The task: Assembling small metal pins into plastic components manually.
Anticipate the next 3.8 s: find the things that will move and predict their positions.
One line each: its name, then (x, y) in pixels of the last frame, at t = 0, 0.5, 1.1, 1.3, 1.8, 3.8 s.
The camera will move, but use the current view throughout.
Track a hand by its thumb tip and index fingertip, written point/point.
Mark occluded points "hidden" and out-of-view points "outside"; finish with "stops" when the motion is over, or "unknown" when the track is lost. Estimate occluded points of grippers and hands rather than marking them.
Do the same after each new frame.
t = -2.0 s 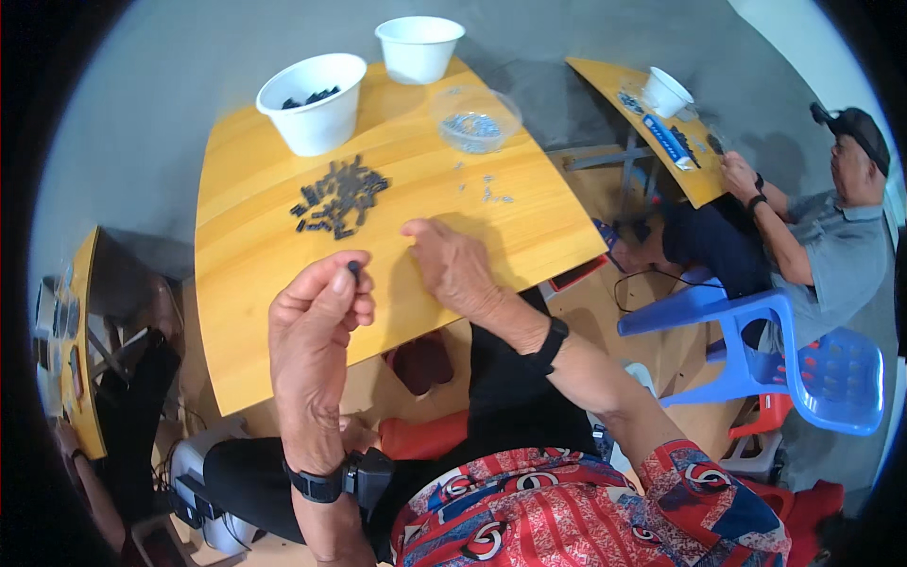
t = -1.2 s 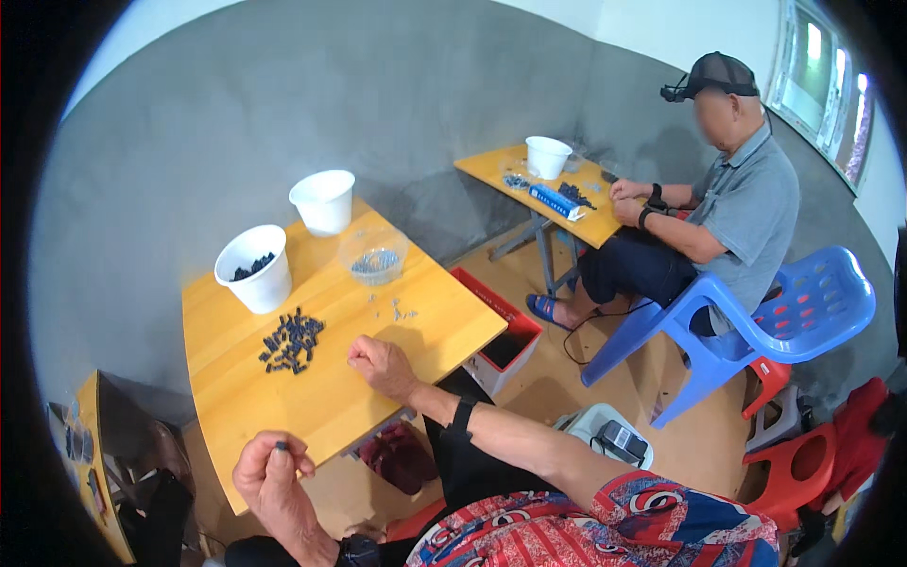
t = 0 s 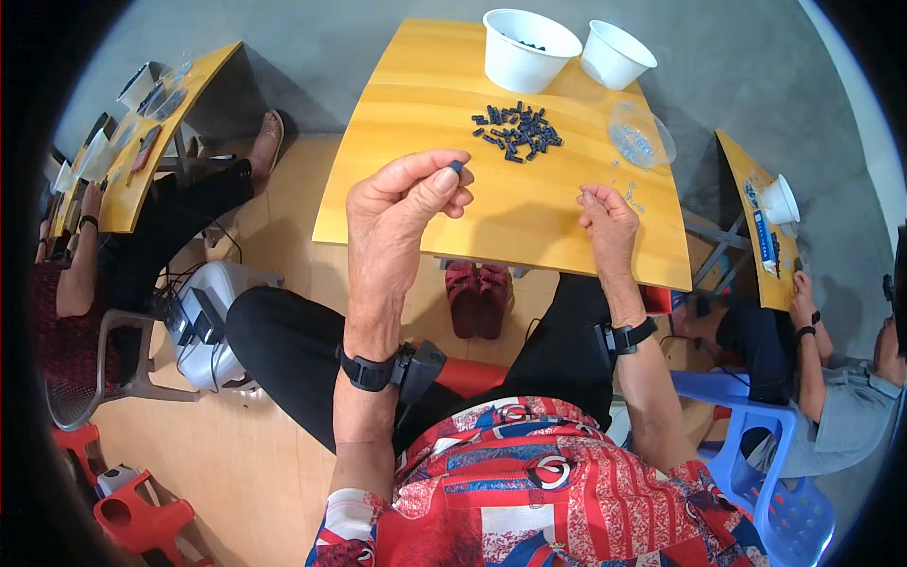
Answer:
black plastic housing: (456, 167) (482, 182) (468, 176) (470, 179) (502, 193) (525, 213)
small metal pin: (582, 189) (548, 180) (507, 193) (498, 199) hidden (544, 208)
left hand: (447, 177)/(456, 158) (471, 189)/(485, 173) (455, 179)/(469, 164) (457, 179)/(469, 164) (485, 193)/(491, 181) (517, 222)/(521, 212)
right hand: (585, 199)/(581, 193) (558, 176)/(539, 168) (515, 188)/(502, 186) (504, 199)/(496, 195) (512, 201)/(514, 199) (547, 209)/(534, 191)

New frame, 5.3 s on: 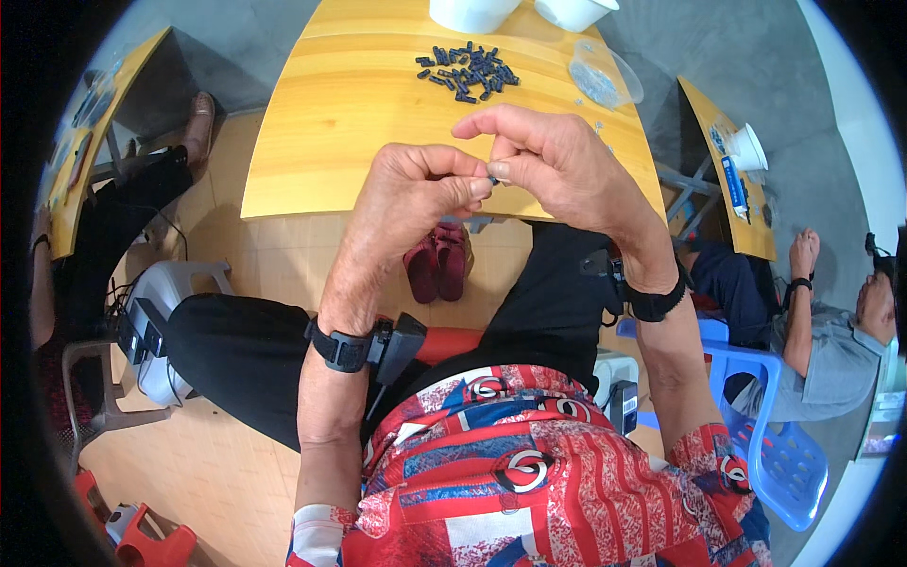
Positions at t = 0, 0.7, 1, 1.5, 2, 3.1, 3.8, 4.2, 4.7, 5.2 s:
black plastic housing: (490, 181) (477, 155) (480, 153) hidden hidden (452, 159) stops
small metal pin: (493, 179) (480, 154) (481, 151) hidden hidden (454, 158) stops
small black plastic piece: hidden hidden hidden hidden hidden (488, 86) (524, 97) (520, 95) (510, 85) (513, 80)
left hand: (484, 187)/(487, 181) (467, 161)/(472, 158) (471, 158)/(478, 158) (475, 170)/(484, 171) (455, 165)/(464, 163) (444, 164)/(449, 159) stops
right hand: (499, 165)/(471, 137) (505, 145)/(501, 139) (501, 155)/(499, 150) (501, 180)/(494, 168) (496, 175)/(478, 156) (506, 90)/(502, 85) (580, 121)/(579, 122) (528, 94)/(533, 96) (512, 97)/(517, 94) (523, 82)/(521, 80)

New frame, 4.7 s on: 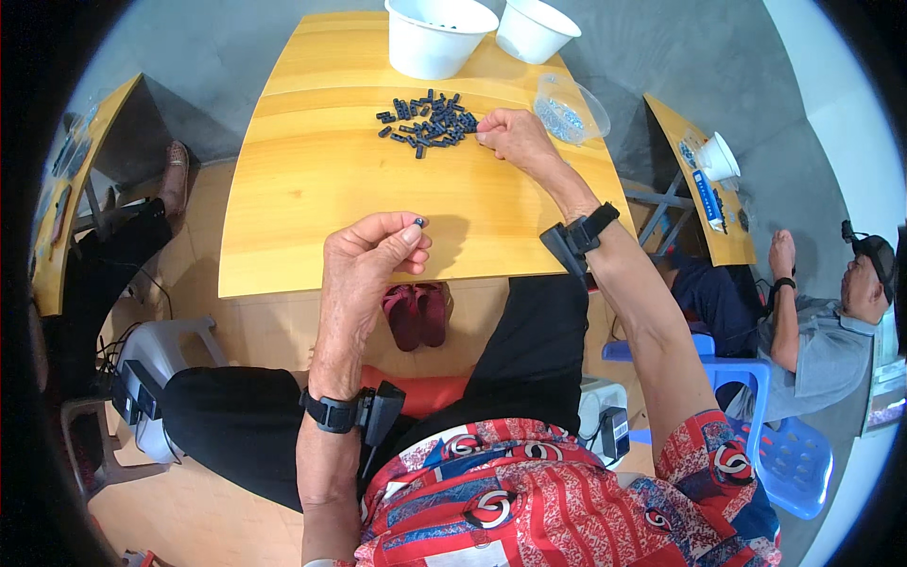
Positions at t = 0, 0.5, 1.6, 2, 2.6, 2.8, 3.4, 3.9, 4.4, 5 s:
black plastic housing: (419, 223) (420, 224) (426, 242) (428, 244) (430, 241) (428, 244) (410, 220) (429, 219) stops
small metal pin: (421, 221) (421, 223) (427, 241) (430, 242) (431, 239) (429, 242) (411, 218) hidden hidden hidden
thin black plastic insert: hidden hidden hidden hidden hidden hidden (415, 177) (430, 207) stops
left hand: (412, 230)/(419, 224) (412, 231)/(419, 225) (420, 249)/(425, 241) (422, 251)/(427, 242) (422, 248)/(429, 243) (420, 250)/(426, 245) (403, 229)/(410, 222) (421, 230)/(430, 220) stops
right hand: (476, 142)/(481, 138) (486, 126)/(485, 124) (464, 114)/(455, 104) (436, 114)/(438, 112) (438, 114)/(439, 113) (438, 114)/(441, 112) (421, 170)/(407, 168) (438, 204)/(424, 199) stops

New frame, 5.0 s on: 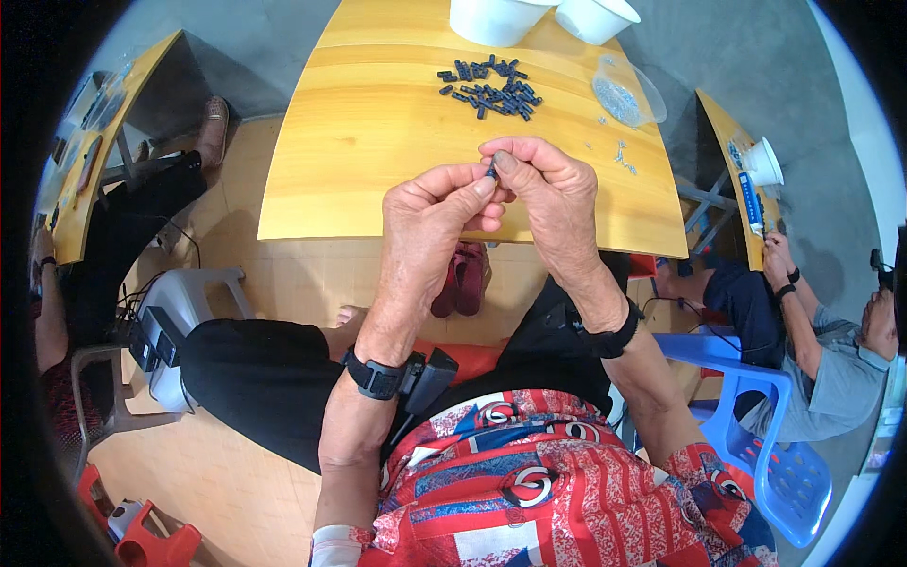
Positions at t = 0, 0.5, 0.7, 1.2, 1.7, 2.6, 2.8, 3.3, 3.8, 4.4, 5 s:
left hand: (485, 181)/(492, 174) (482, 180)/(490, 173) (484, 180)/(492, 172) (490, 178)/(498, 169) (487, 178)/(494, 171) (483, 175)/(489, 163) (480, 173)/(486, 163) (479, 174)/(486, 165) (482, 174)/(489, 167) (485, 184)/(494, 180) (492, 184)/(507, 190)
right hand: (496, 160)/(484, 156) (495, 159)/(484, 153) (496, 155)/(485, 150) (510, 151)/(495, 146) (499, 157)/(492, 154) (493, 155)/(488, 149) (491, 158)/(487, 148) (490, 161)/(484, 151) (501, 167)/(488, 152) (503, 196)/(507, 173) (512, 188)/(514, 163)

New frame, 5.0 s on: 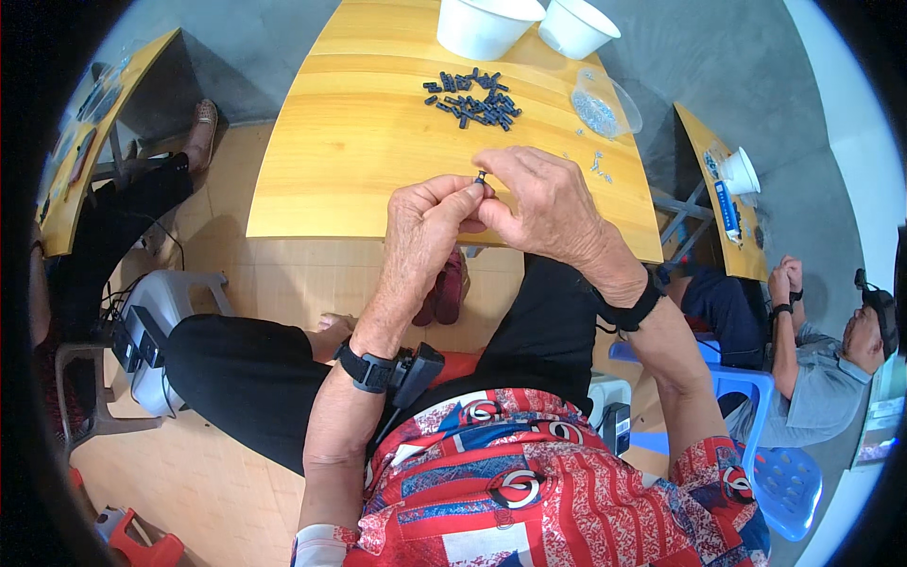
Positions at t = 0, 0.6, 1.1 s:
left hand: (472, 189)/(487, 196) (474, 201)/(491, 208) (484, 206)/(500, 217)
right hand: (492, 193)/(494, 169) (494, 215)/(512, 210) (496, 218)/(515, 215)

